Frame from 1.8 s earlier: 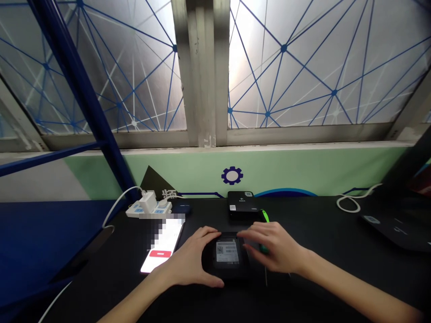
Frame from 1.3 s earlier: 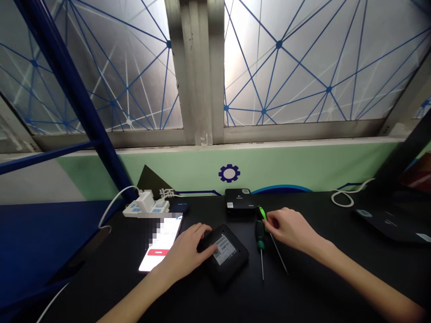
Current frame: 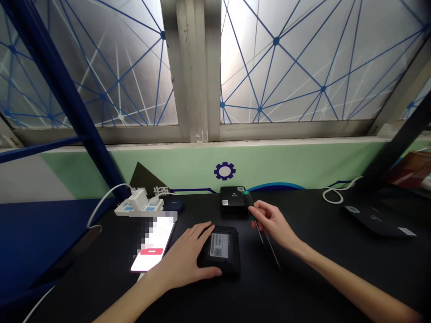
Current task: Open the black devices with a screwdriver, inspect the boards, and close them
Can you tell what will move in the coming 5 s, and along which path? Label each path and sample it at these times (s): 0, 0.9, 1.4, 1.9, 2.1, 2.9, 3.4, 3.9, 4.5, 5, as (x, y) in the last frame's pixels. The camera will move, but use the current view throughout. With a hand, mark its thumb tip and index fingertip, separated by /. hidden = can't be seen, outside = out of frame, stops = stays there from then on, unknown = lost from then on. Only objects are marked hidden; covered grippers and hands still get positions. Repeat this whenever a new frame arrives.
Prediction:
dark green and black screwdriver: (253, 212) (239, 200) (236, 202) (235, 200) (235, 201) (234, 205) (235, 201) (238, 201) (238, 199) (235, 204)
left hand: (220, 274)/(216, 226) (222, 270)/(218, 221) (223, 276)/(220, 225) (222, 277)/(219, 225) (221, 278)/(219, 224) (220, 290)/(220, 231) (218, 287)/(219, 228) (215, 290)/(222, 231) (216, 285)/(221, 223) (215, 291)/(220, 223)
right hand: (250, 208)/(257, 219) (234, 201)/(236, 200) (229, 203)/(233, 202) (229, 203)/(231, 201) (228, 203)/(229, 201) (227, 208)/(227, 204) (231, 205)/(229, 206) (234, 198)/(234, 204) (234, 197)/(235, 204) (232, 205)/(230, 208)

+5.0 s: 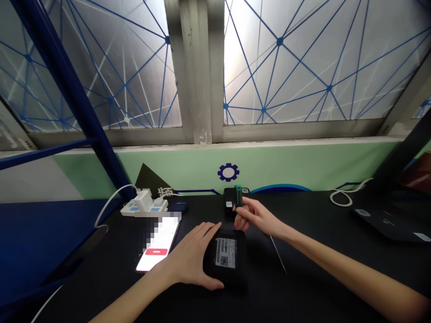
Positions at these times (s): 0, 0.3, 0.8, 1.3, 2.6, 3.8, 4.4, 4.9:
black device cover with white label: (226, 254) (226, 252) (227, 250) (227, 250) (233, 245) (237, 202) stops
dark green and black screwdriver: (239, 205) (242, 199) (255, 235) (257, 238) hidden (257, 245) stops
left hand: (219, 293)/(224, 224) (221, 290)/(221, 227) (225, 276)/(221, 224) (206, 236)/(203, 246) (203, 239)/(201, 247) stops
right hand: (236, 207)/(234, 209) (239, 199)/(239, 203) (250, 231)/(264, 239) (253, 234)/(267, 242) (246, 273)/(232, 236) (238, 211)/(239, 198) (241, 246)/(241, 249) (242, 245)/(238, 252)

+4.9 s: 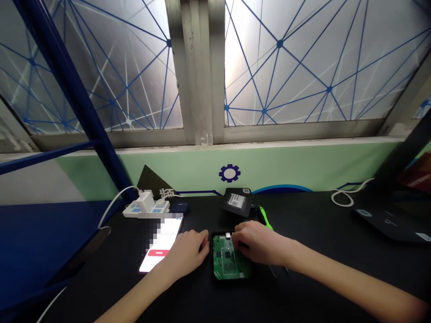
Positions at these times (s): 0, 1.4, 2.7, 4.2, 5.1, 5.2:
green circuit board: (232, 256) (236, 241) (257, 220) (237, 245) (233, 251) (233, 250)
left hand: (207, 242)/(202, 249) (207, 237)/(202, 247) (210, 244)/(207, 256) stops
right hand: (244, 246)/(241, 253) (246, 236)/(253, 239) (261, 221)/(270, 227) (247, 240)/(256, 248) (246, 244)/(252, 252) (245, 244)/(252, 251)

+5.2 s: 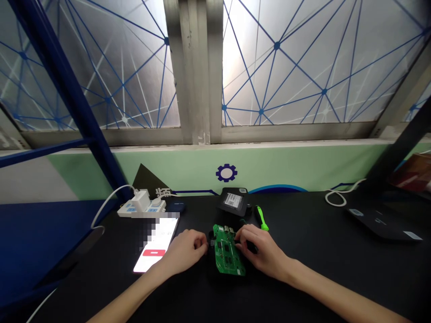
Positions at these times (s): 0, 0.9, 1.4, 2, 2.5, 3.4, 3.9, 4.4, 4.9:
black device cover with white label: (234, 202) (234, 202) (234, 202) (234, 202) (234, 202) (233, 202) (231, 201) (236, 207) (240, 237)
right hand: (241, 243)/(247, 250) (243, 245)/(247, 249) (246, 248)/(247, 250) (243, 246)/(247, 248) (246, 233)/(242, 230) (231, 215)/(229, 191) (231, 215)/(227, 189) (237, 223)/(232, 198) (249, 264)/(238, 229)

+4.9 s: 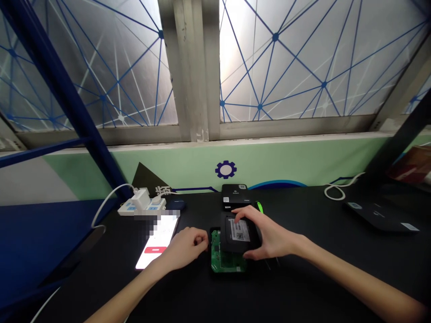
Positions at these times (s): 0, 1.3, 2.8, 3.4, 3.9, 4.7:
black device cover with white label: (240, 232) (229, 247) stops
left hand: (211, 240)/(204, 253) (206, 242)/(202, 253) (206, 240)/(202, 252) (207, 240)/(203, 253) (219, 258)/(209, 229) (219, 273)/(213, 225)
right hand: (249, 259)/(238, 225) (240, 281)/(229, 244) (238, 280)/(228, 248) (238, 278)/(227, 245) (240, 274)/(232, 242) (243, 281)/(230, 240)

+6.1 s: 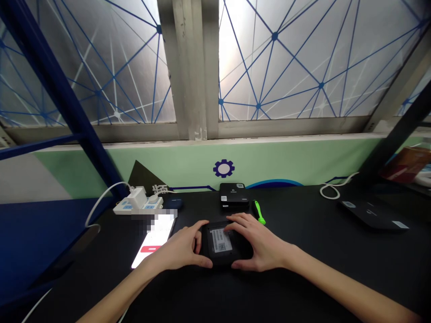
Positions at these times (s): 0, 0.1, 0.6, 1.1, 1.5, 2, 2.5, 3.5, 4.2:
left hand: (215, 268)/(210, 223) (214, 270)/(211, 223) (213, 270)/(211, 223) (211, 279)/(209, 223) (211, 276)/(210, 224) (209, 237)/(206, 235) (198, 240)/(189, 251) stops
right hand: (236, 271)/(226, 232) (236, 275)/(226, 233) (237, 276)/(232, 237) (239, 276)/(230, 236) (239, 275)/(227, 231) (234, 251)/(226, 236) (210, 215)/(228, 230) (210, 218)/(226, 235) (234, 263)/(221, 224)

